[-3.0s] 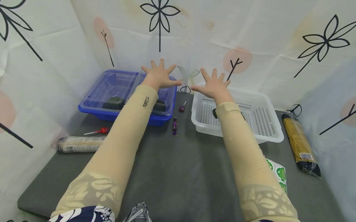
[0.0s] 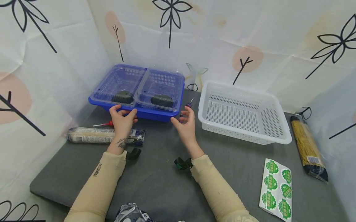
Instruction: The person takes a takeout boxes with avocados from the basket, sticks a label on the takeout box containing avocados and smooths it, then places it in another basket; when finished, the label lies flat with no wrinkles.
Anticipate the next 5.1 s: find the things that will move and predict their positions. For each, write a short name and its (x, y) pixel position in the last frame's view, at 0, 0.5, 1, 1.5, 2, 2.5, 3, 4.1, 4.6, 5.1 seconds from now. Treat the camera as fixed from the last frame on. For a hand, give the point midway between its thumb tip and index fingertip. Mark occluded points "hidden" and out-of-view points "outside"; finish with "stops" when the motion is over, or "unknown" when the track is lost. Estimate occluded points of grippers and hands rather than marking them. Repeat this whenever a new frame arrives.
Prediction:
clear takeout box with avocado: (161, 89) (161, 89) (161, 89) (161, 88) (160, 86) (160, 86) (161, 86) (170, 99) (178, 137) (189, 166)
right hand: (175, 112) (170, 101) (167, 99) (165, 100) (166, 98) (168, 91) (167, 93) (183, 113) (196, 155) (206, 184)

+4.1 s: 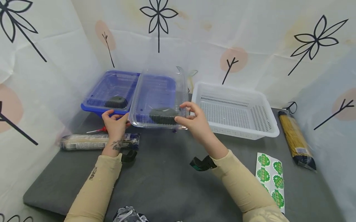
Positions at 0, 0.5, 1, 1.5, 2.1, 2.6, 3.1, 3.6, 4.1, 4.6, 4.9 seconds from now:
clear takeout box with avocado: (160, 99) (169, 133) (182, 162) (192, 157) stops
sheet of green labels: (271, 179) (271, 179) (271, 179) (271, 179) (271, 179) (271, 179) (272, 179) (272, 179) (252, 155) (208, 166) (203, 165)
round green label: (278, 167) (278, 167) (278, 167) (278, 167) (278, 167) (278, 167) (279, 164) (281, 161) (266, 134) (211, 141) (210, 141)
left hand: (118, 111) (118, 111) (118, 111) (121, 113) (167, 149) (168, 148) (158, 148) (156, 149) (163, 145) (193, 148) (194, 147)
right hand: (175, 113) (189, 152) (200, 180) (206, 178) (212, 158) (217, 156) unknown

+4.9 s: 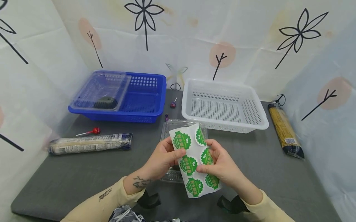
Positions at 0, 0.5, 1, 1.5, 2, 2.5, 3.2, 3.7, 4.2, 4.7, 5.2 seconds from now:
sheet of green labels: (195, 161) (188, 160) (184, 160) (142, 151) (129, 180) (129, 184) stops
round green label: (200, 137) (199, 138) (200, 137) (211, 127) (212, 128) (204, 130) (182, 138) (186, 138) (185, 144) stops
left hand: (185, 144) (184, 145) (180, 144) (133, 135) (125, 158) (130, 141) (176, 134) (178, 138) (179, 140) (180, 142) (181, 145)
right hand: (195, 157) (198, 147) (199, 142) (214, 132) (215, 133) (209, 134) (183, 145) (186, 141) (190, 147) stops

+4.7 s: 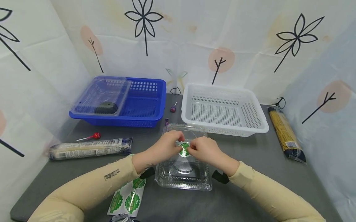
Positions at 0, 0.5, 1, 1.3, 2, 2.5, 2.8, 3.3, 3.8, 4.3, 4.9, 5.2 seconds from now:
clear takeout box with avocado: (184, 157) (184, 157) (184, 157) (184, 157) (184, 157) (184, 157) (184, 157) (184, 157) (182, 161) (186, 164) (208, 134) (221, 113)
round green label: (185, 149) (185, 149) (186, 150) (185, 149) (185, 149) (185, 149) (185, 149) (185, 149) (183, 154) (188, 152) (210, 122) (222, 103)
left hand: (179, 146) (181, 148) (179, 159) (175, 159) (161, 149) (162, 156) (164, 157) (163, 157) (161, 161) (159, 157) (181, 127) (198, 108)
right hand: (189, 152) (187, 151) (188, 159) (192, 159) (256, 122) (265, 122) (261, 122) stops

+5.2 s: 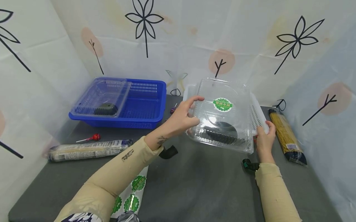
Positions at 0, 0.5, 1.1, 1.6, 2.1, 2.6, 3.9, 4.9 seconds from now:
clear takeout box with avocado: (221, 115) (233, 103) (233, 106) (234, 109) (234, 113) stops
round green label: (222, 105) (233, 92) (232, 95) (235, 101) (234, 104) stops
left hand: (198, 110) (215, 96) (219, 96) (223, 101) (222, 107) (224, 106) (108, 123) (85, 117)
right hand: (260, 124) (260, 124) (264, 124) (265, 124) (265, 123) (265, 123) (264, 125) (254, 103)

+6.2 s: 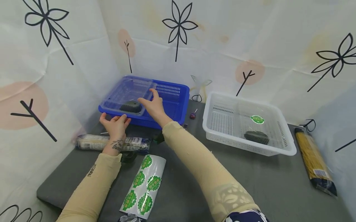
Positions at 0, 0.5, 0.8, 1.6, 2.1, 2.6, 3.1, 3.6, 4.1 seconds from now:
clear takeout box with avocado: (128, 96) (130, 96) (135, 96) (170, 84) (191, 102) (196, 135) (204, 161) (206, 173) (205, 166)
left hand: (112, 112) (112, 112) (112, 112) (113, 112) (113, 112) (113, 112) (114, 112) (114, 112) (167, 144)
right hand: (140, 93) (138, 96) (145, 93) (185, 85) (209, 107) (220, 142) (230, 171) (228, 183) (224, 177)

